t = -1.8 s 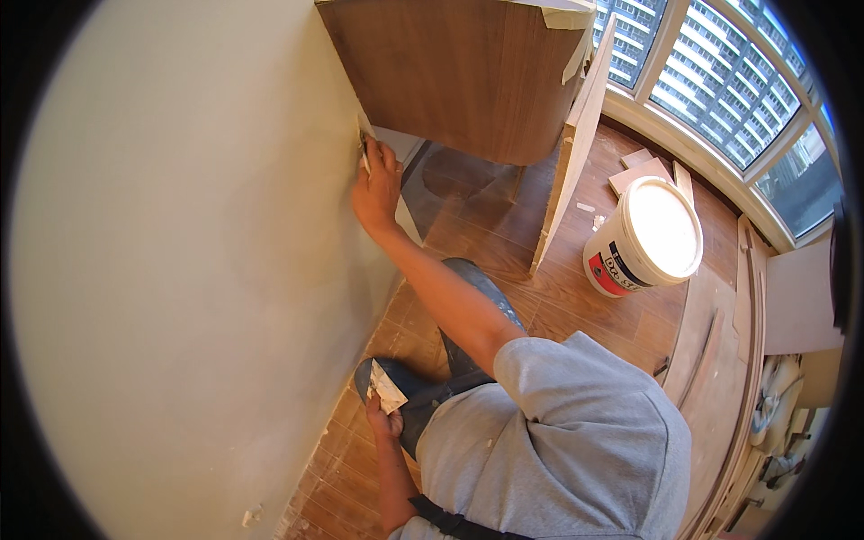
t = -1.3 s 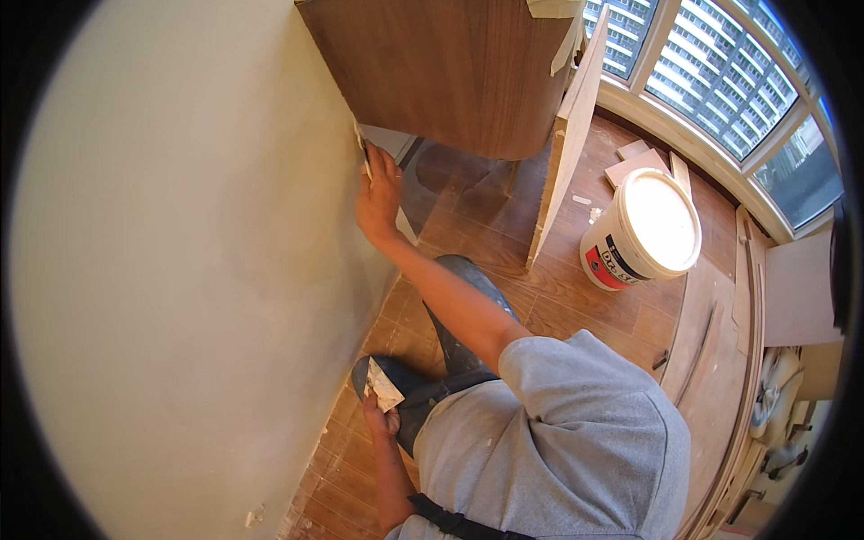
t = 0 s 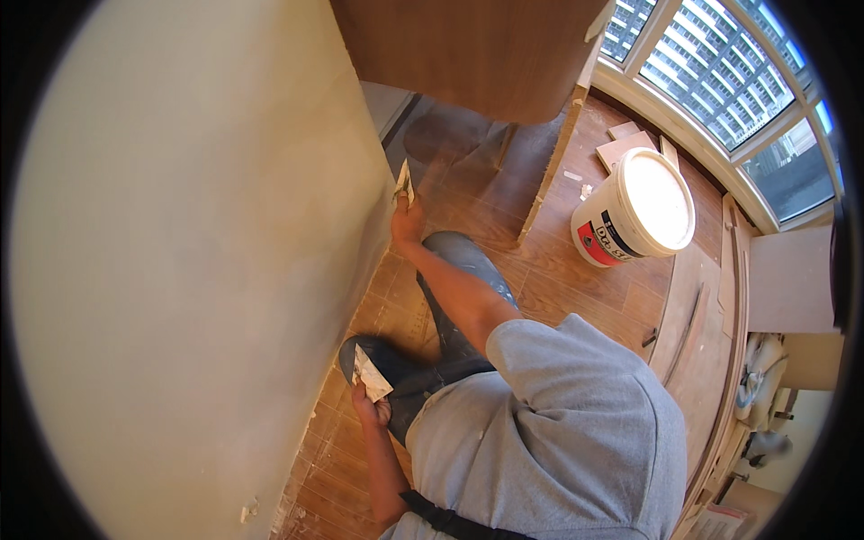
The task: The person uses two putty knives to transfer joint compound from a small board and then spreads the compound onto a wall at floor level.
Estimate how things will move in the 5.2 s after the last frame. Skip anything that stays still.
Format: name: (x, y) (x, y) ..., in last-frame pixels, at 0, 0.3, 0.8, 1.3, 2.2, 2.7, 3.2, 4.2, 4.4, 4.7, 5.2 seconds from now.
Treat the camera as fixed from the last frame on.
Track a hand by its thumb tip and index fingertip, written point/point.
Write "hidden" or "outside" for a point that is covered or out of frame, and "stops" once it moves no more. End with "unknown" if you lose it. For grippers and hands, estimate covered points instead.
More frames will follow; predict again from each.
wide metal putty knife: (405, 182) (397, 176) (398, 189) (402, 193) (387, 167) (402, 173) (348, 144) (382, 165) (366, 117) (328, 183) (404, 192)
right hand: (403, 194)/(406, 184) (400, 193)/(403, 177) (394, 203)/(398, 186) (397, 205)/(400, 191) (380, 170)/(383, 173) (397, 179)/(398, 181) (348, 154)/(353, 137) (385, 157)/(375, 167) (358, 125)/(358, 127) (344, 195)/(347, 175) (399, 200)/(405, 196)

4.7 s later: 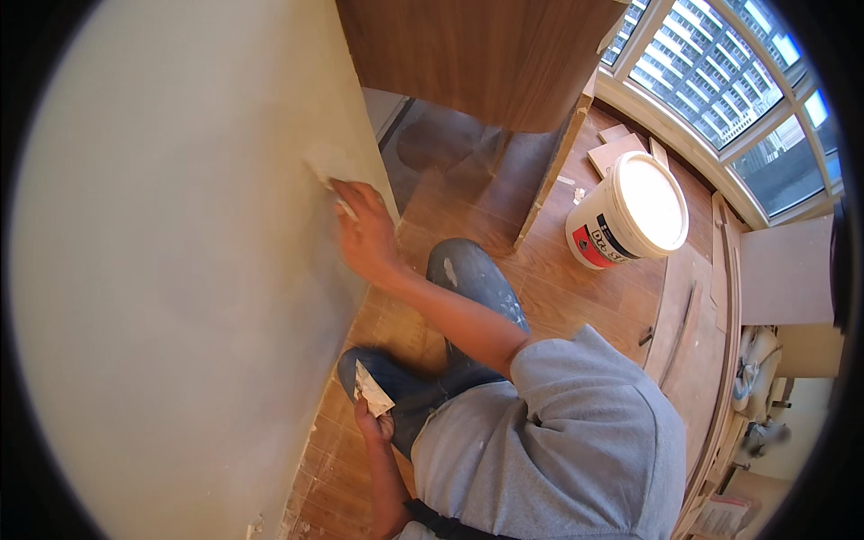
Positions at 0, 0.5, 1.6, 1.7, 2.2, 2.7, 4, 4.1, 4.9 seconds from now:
wide metal putty knife: (331, 190) (402, 199) (359, 202) (383, 214) (385, 190) (321, 204) (424, 356) (424, 356) (404, 271)
wide putty knife heaped with compound: (371, 390) (375, 391) (373, 390) (374, 389) (374, 389) (367, 378) (362, 342) (354, 341) (197, 424)
left hand: (360, 395)/(365, 384) (362, 398)/(366, 386) (362, 396)/(366, 386) (362, 393)/(365, 383) (362, 393)/(365, 382) (354, 386)/(357, 372) (331, 335)/(336, 320) (326, 334)/(330, 319) (162, 390)/(168, 368)
right hand: (348, 204)/(351, 182) (397, 207)/(403, 203) (365, 213)/(369, 205) (380, 217)/(380, 213) (387, 180)/(378, 185) (338, 233)/(329, 205) (457, 343)/(426, 349) (453, 344)/(423, 341) (416, 268)/(411, 268)

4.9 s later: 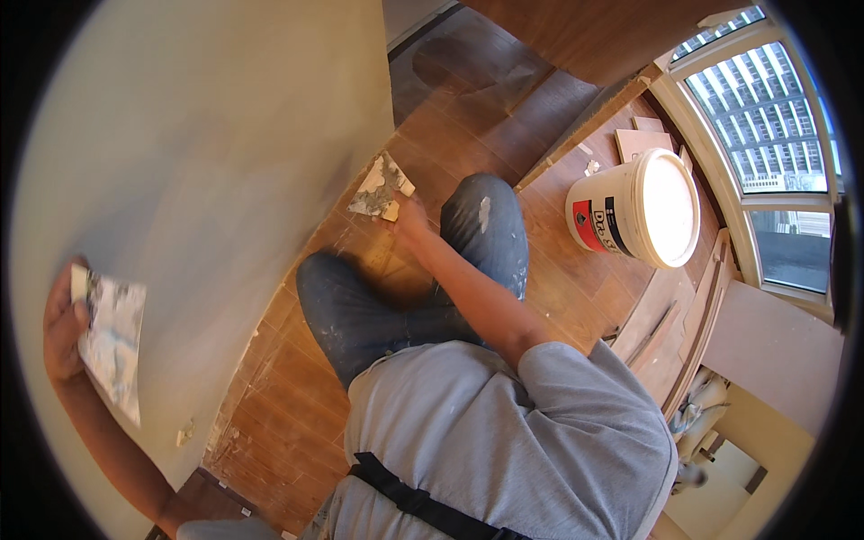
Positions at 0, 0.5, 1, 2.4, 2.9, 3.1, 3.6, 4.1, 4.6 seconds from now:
wide metal putty knife: (381, 188) (392, 161) (391, 154) (395, 149) (386, 129) (394, 156) (390, 144) (377, 105) (389, 153)
left hand: (79, 301)/(93, 271) (96, 303)/(97, 308) (98, 300)/(96, 318) (95, 303)/(93, 314) (99, 304)/(99, 317) (95, 298)/(93, 306) (96, 303)/(94, 312) (95, 294)/(99, 305) (93, 304)/(93, 309)
right hand: (394, 187)/(390, 185) (396, 158)/(402, 164) (396, 151)/(401, 155) (400, 139)/(394, 144) (390, 130)/(385, 133) (405, 150)/(402, 153) (399, 133)/(391, 144) (374, 111)/(379, 107) (397, 141)/(387, 147)

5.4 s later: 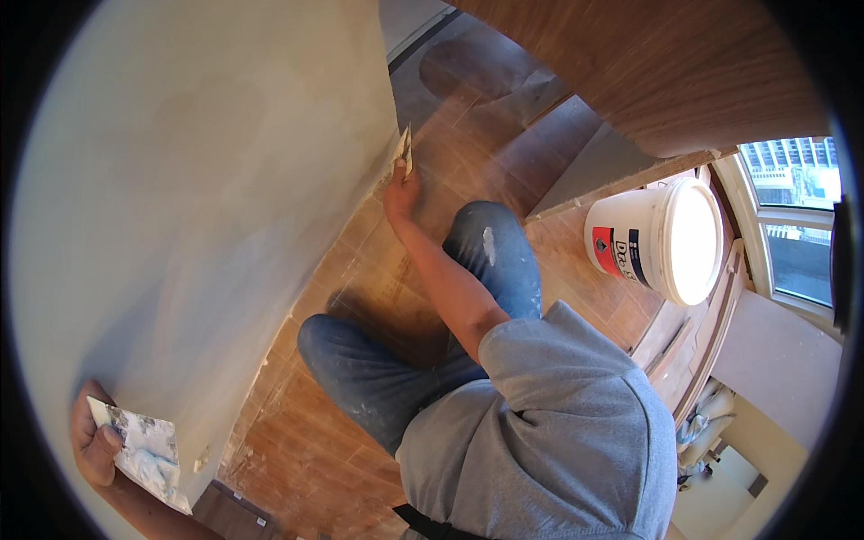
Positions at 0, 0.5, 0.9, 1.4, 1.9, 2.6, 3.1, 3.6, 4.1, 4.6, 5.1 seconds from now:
wide metal putty knife: (404, 150) (386, 148) (401, 143) (400, 174) (387, 131) (389, 189) (379, 189) (379, 207) (385, 185) (344, 201) (368, 210)
left hand: (104, 433)/(104, 415) (107, 436)/(106, 422) (105, 432)/(107, 420) (102, 429)/(104, 416) (107, 430)/(109, 418) (109, 431)/(108, 424) stops
right hand: (400, 161)/(404, 152) (384, 157)/(394, 135) (394, 160)/(403, 142) (398, 178)/(398, 176) (377, 141)/(381, 132) (391, 185)/(392, 184) (376, 186)/(375, 183) (374, 210)/(377, 205) (382, 184)/(382, 178) (339, 214)/(347, 192) (365, 216)/(368, 208)

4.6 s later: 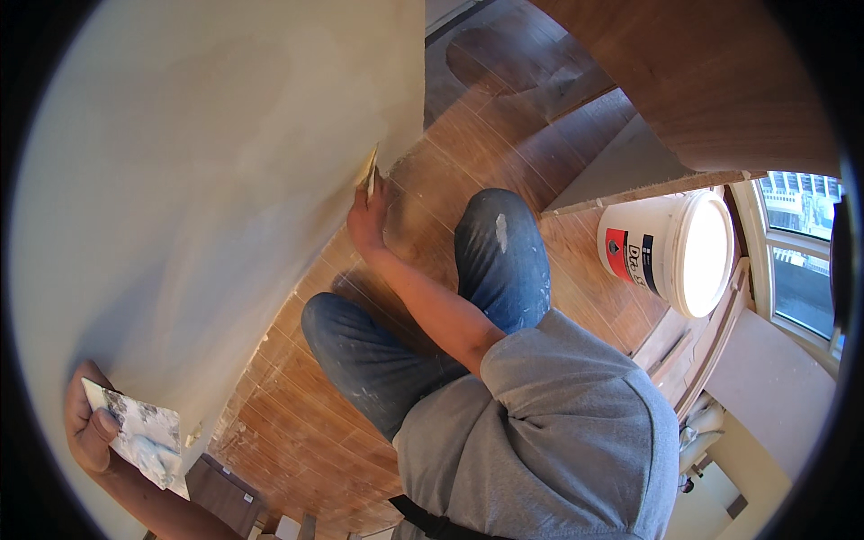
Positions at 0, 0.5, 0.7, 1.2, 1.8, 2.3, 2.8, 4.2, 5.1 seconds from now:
wide metal putty knife: (370, 174) (390, 186) (384, 186) (363, 204) (389, 184) (365, 190) (402, 175) (383, 188) (391, 187)
right hand: (363, 186)/(374, 165) (386, 192)/(389, 184) (379, 188)/(381, 179) (361, 210)/(372, 194) (382, 182)/(380, 178) (361, 202)/(371, 185) (393, 200)/(400, 189) (376, 187)/(376, 183) (375, 219)/(388, 202)

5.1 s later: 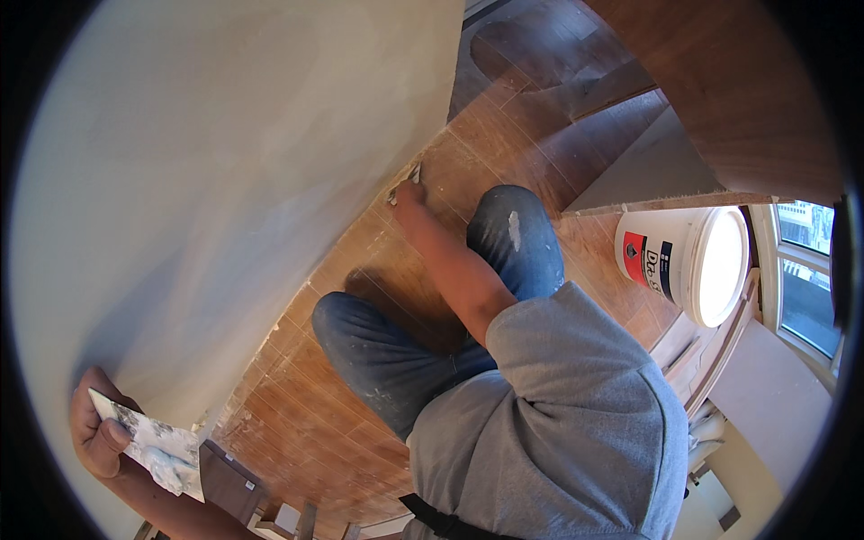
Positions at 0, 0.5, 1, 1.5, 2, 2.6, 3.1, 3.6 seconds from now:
wide metal putty knife: (406, 181) (407, 163) (385, 247) (451, 288) (428, 466) (435, 422) (414, 456) (404, 459)
wide putty knife heaped with compound: (155, 445) (153, 437) (160, 421) (161, 391) (384, 356) (357, 390) (367, 405) (369, 392)
left hand: (114, 424)/(109, 412) (110, 419)/(109, 403) (116, 416)/(120, 377) (121, 386)/(130, 329) (348, 360)/(358, 334) (316, 388)/(324, 361) (330, 394)/(337, 363) (332, 384)/(336, 356)
right hand: (390, 214)/(403, 196) (388, 176)/(393, 164) (385, 250)/(388, 243) (505, 281)/(458, 262) (484, 494)/(441, 469) (485, 443)/(451, 430) (453, 478)/(427, 476) (440, 476)/(418, 476)

